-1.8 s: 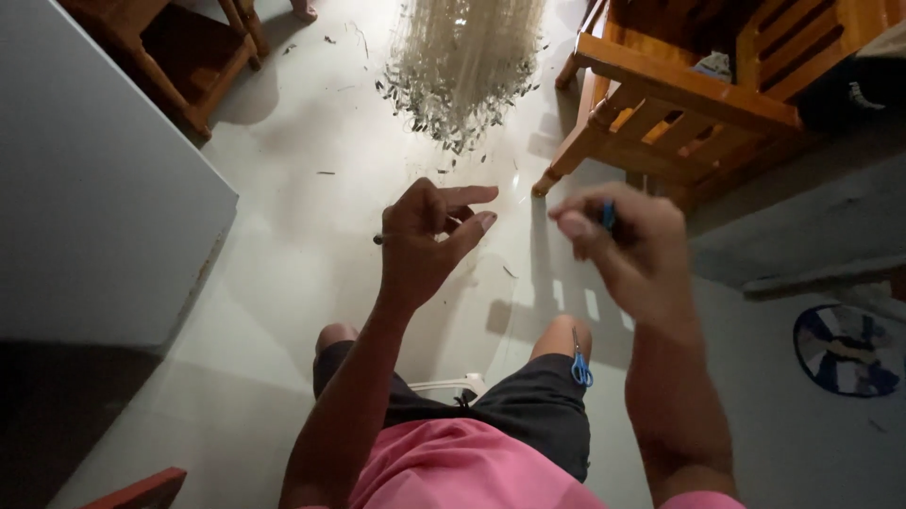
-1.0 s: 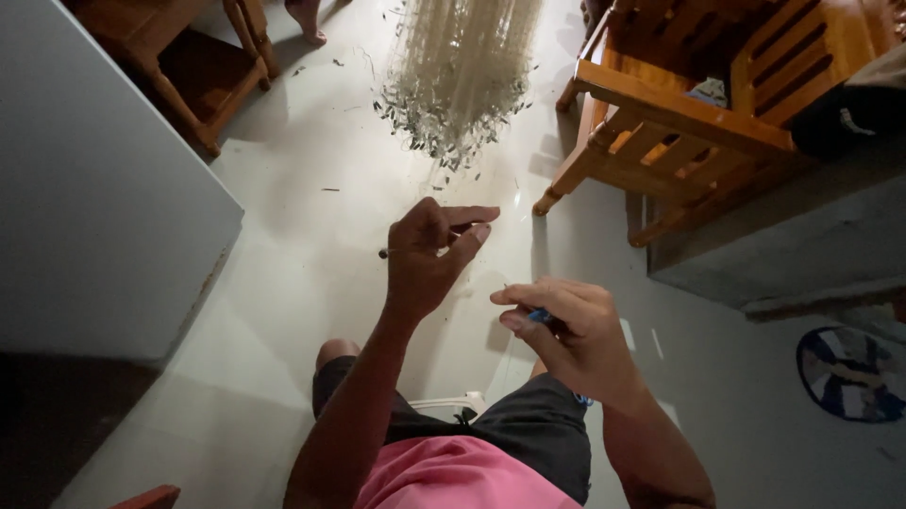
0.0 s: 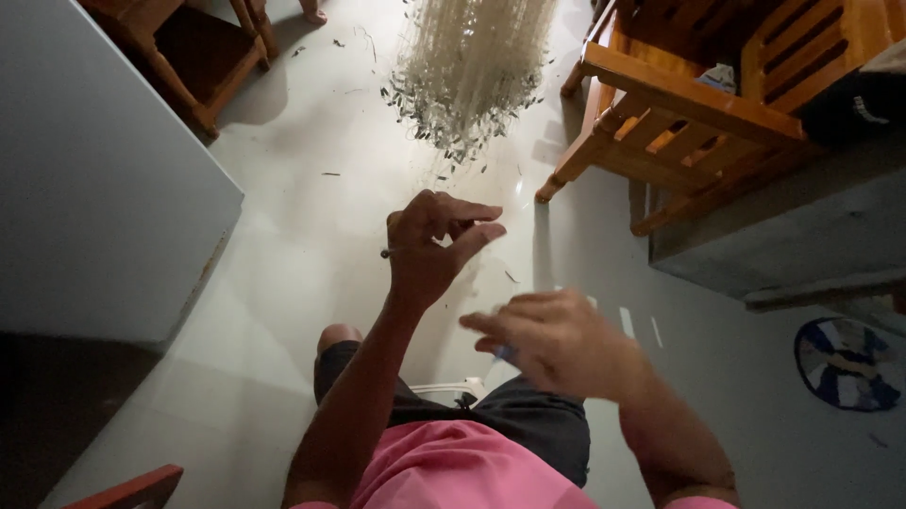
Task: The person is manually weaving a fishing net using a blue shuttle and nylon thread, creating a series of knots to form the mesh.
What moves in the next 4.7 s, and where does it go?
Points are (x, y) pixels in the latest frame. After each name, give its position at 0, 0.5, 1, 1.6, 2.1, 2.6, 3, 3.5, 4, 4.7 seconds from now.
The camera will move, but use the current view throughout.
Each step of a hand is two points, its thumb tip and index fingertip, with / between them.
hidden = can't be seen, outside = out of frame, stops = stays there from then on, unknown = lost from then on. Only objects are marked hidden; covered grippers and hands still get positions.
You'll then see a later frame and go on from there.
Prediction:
blue netting shuttle: (504, 352) (499, 181) (500, 181) (498, 334) (503, 268) (508, 204) (508, 207) (510, 206) (513, 204) (584, 205)
left hand: (500, 224)/(489, 219) (461, 206)/(444, 231) (474, 180)/(463, 221) (483, 204)/(453, 224) (436, 186)/(455, 202) (456, 208)/(470, 214) (458, 211)/(470, 209) (449, 225)/(437, 221) (463, 198)/(468, 226) (509, 242)/(479, 230)
right hand: (500, 330)/(462, 325) (498, 165)/(516, 169) (492, 234)/(501, 193) (485, 344)/(468, 305) (579, 224)/(560, 158) (502, 198)/(505, 187) (499, 223)/(495, 200) (477, 371)/(517, 391) (503, 199)/(510, 201) (561, 225)/(568, 200)

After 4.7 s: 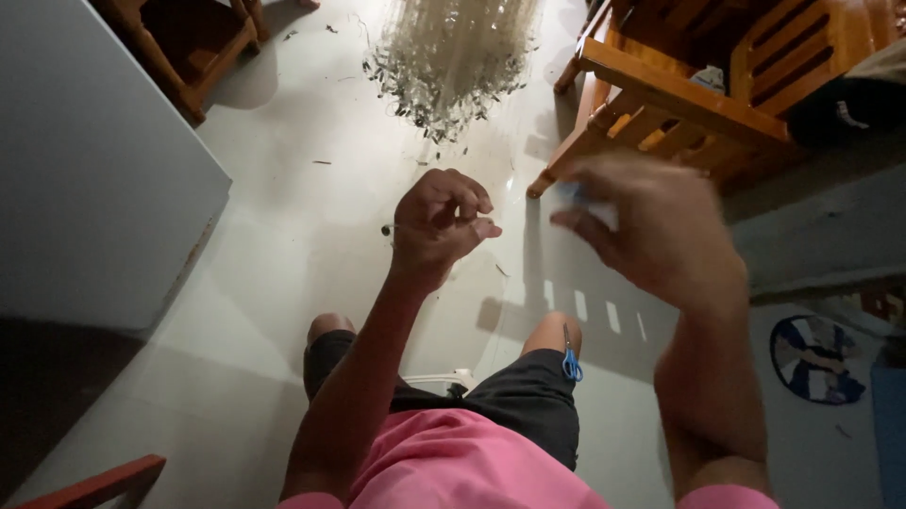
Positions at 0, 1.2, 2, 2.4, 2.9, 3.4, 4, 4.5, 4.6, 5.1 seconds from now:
blue netting shuttle: (569, 192) (513, 301) (489, 193) (493, 203) (498, 215) (473, 175) (569, 224) (531, 289) (548, 253) (600, 339)
nylon fishing net with weighted line: (450, 68) (446, 59) (445, 71) (437, 72) (443, 77) (440, 79) (430, 80) (441, 77) (440, 75) (443, 83)
left hand: (494, 229)/(464, 216) (470, 216)/(438, 215) (440, 188)/(445, 215) (460, 195)/(464, 219) (464, 192)/(471, 222) (467, 192)/(471, 207) (442, 196)/(452, 220) (455, 191)/(424, 217) (440, 188)/(421, 205) (465, 224)/(444, 215)
right hand: (546, 212)/(554, 187) (459, 291)/(429, 280) (476, 189)/(484, 191) (527, 364)/(521, 352) (500, 209)/(502, 206) (500, 167)/(487, 154) (530, 228)/(523, 229) (500, 278)/(478, 260) (532, 258)/(506, 229) (574, 338)/(555, 302)

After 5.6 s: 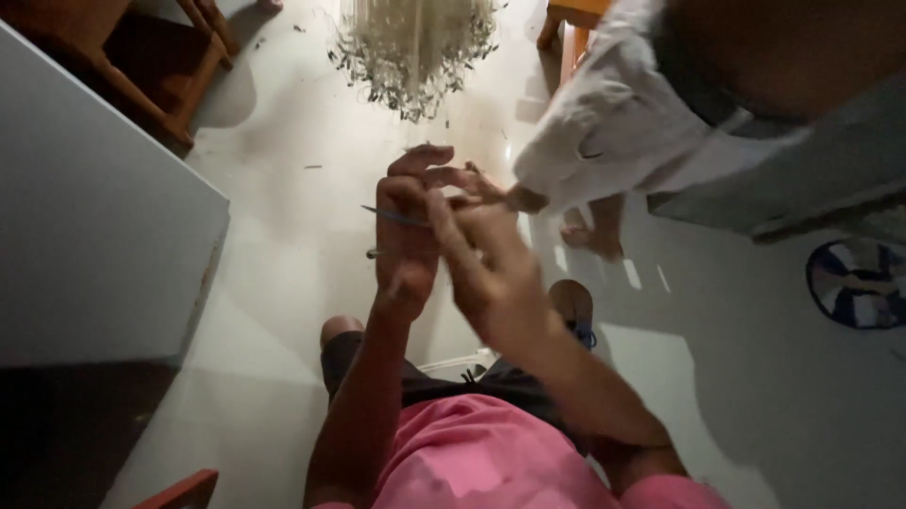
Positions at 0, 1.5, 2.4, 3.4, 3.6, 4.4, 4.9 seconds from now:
blue netting shuttle: (401, 218) (396, 197) (404, 219) (387, 190) (382, 184) (309, 209) (377, 235)
small blue-handled scissors: (583, 331) (502, 169) (500, 190) (436, 146) (434, 137) (529, 186) (583, 209)
nylon fishing net with weighted line: (413, 54) (352, 28) (415, 76) (353, 42) (351, 31) (343, 5) (376, 59)
left hand: (408, 274)/(431, 194) (372, 164)/(420, 160) (375, 191)/(433, 198) (358, 155)/(418, 158) (349, 156)/(411, 155) (279, 178)/(322, 208) (357, 195)/(386, 233)
right hand: (434, 228)/(431, 221) (476, 181)/(479, 165) (460, 189)/(454, 185) (435, 151)/(425, 139) (441, 137)/(426, 131) (528, 148)/(518, 153) (594, 174)/(585, 178)

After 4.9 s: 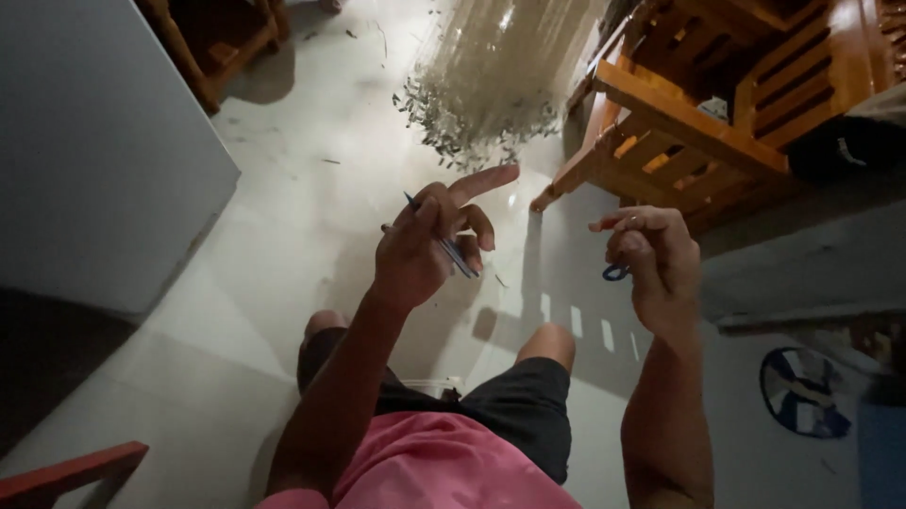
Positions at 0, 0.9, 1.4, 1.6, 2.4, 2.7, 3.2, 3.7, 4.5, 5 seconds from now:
blue netting shuttle: (440, 236) (465, 218) (468, 213) (461, 214) (446, 222) (449, 221) (412, 189) (415, 170) (383, 233) (616, 263)
small blue-handled scissors: (616, 259) (635, 235) (592, 205) (590, 206) (548, 190) (548, 183) (572, 321) (580, 364) (574, 397) (574, 397)
nylon fishing net with weighted line: (488, 85) (513, 82) (484, 61) (473, 63) (467, 83) (481, 87) (551, 72) (553, 88) (565, 79) (516, 142)
left hand: (433, 196)/(447, 237) (458, 177)/(466, 215) (468, 175)/(475, 210) (462, 178)/(468, 215) (450, 186)/(454, 220) (451, 180)/(453, 215) (382, 141)/(402, 178) (387, 119)/(410, 150) (375, 209)/(410, 165) (292, 299)/(327, 258)
right hand: (635, 230)/(625, 232) (638, 194)/(627, 196) (561, 206)/(569, 195) (550, 196)/(555, 181) (544, 195)/(536, 179) (560, 185)/(549, 174) (571, 335)/(581, 330) (574, 372)/(581, 355) (397, 242)/(384, 206) (630, 269)/(630, 268)

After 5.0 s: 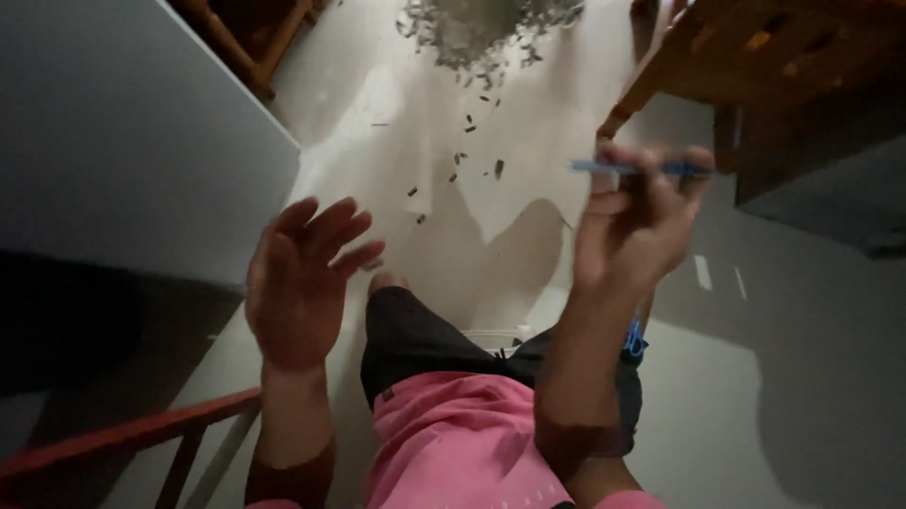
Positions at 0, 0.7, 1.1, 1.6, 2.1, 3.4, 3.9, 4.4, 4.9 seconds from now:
blue netting shuttle: (640, 168) (594, 175) (750, 302) (723, 299) (684, 297) (461, 270) (539, 283) (577, 314) (612, 312)
nylon fishing net with weighted line: (474, 34) (509, 48) (515, 236) (491, 242) (489, 252) (432, 83) (413, 92) (459, 113) (515, 135)
left hand: (268, 248)/(300, 205) (155, 264)/(186, 230) (350, 196)/(372, 182) (330, 208)/(348, 191) (282, 217)/(302, 192) (367, 342)/(299, 257) (328, 279)/(284, 237) (452, 259)/(482, 260) (473, 251)/(495, 244)
right hand: (660, 173)/(658, 172) (593, 182)/(580, 174) (774, 267)/(748, 260) (742, 262)/(737, 257) (690, 266)/(690, 265) (486, 233)/(414, 242) (560, 266)/(556, 248) (566, 298)/(570, 278) (655, 323)/(650, 313)

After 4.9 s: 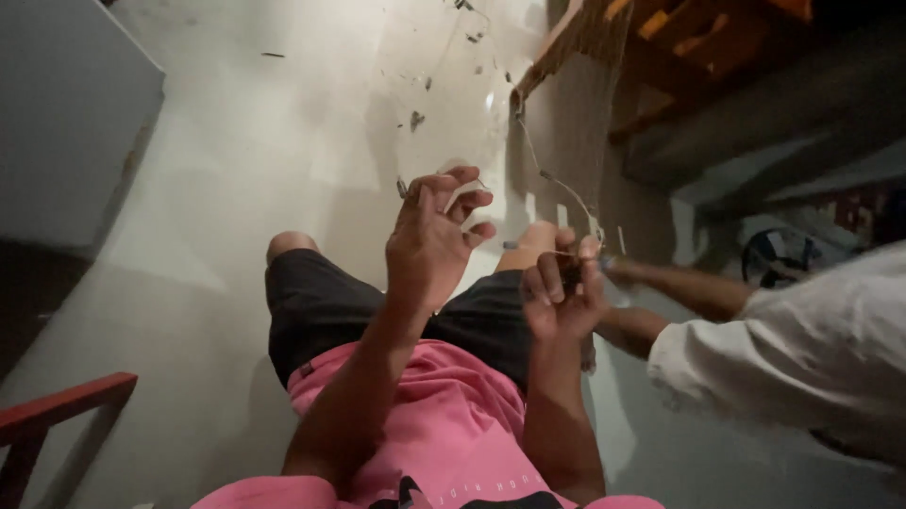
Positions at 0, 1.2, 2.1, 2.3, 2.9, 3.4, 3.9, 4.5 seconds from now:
blue netting shuttle: (558, 254) (555, 282) hidden hidden hidden hidden hidden hidden
small blue-handled scissors: (554, 285) (554, 285) (554, 285) (565, 269) (557, 245) (510, 236) (492, 251) (499, 246)
nylon fishing net with weighted line: (474, 57) outside (433, 99) (419, 101) (427, 92) (427, 92) (406, 111) (392, 122)
left hand: (421, 190)/(447, 182) (466, 197)/(469, 219) (408, 267)/(423, 271) (399, 259)/(412, 263) (424, 257)/(419, 250) (446, 269)/(441, 260) (447, 287)/(437, 273) (447, 293)/(436, 277)
right hand: (597, 264)/(594, 255) (599, 284)/(578, 291) (567, 244)/(555, 245) (556, 254)/(580, 258) (542, 234)/(528, 215) (481, 228)/(477, 213) (488, 244)/(469, 219) (471, 238)/(459, 231)

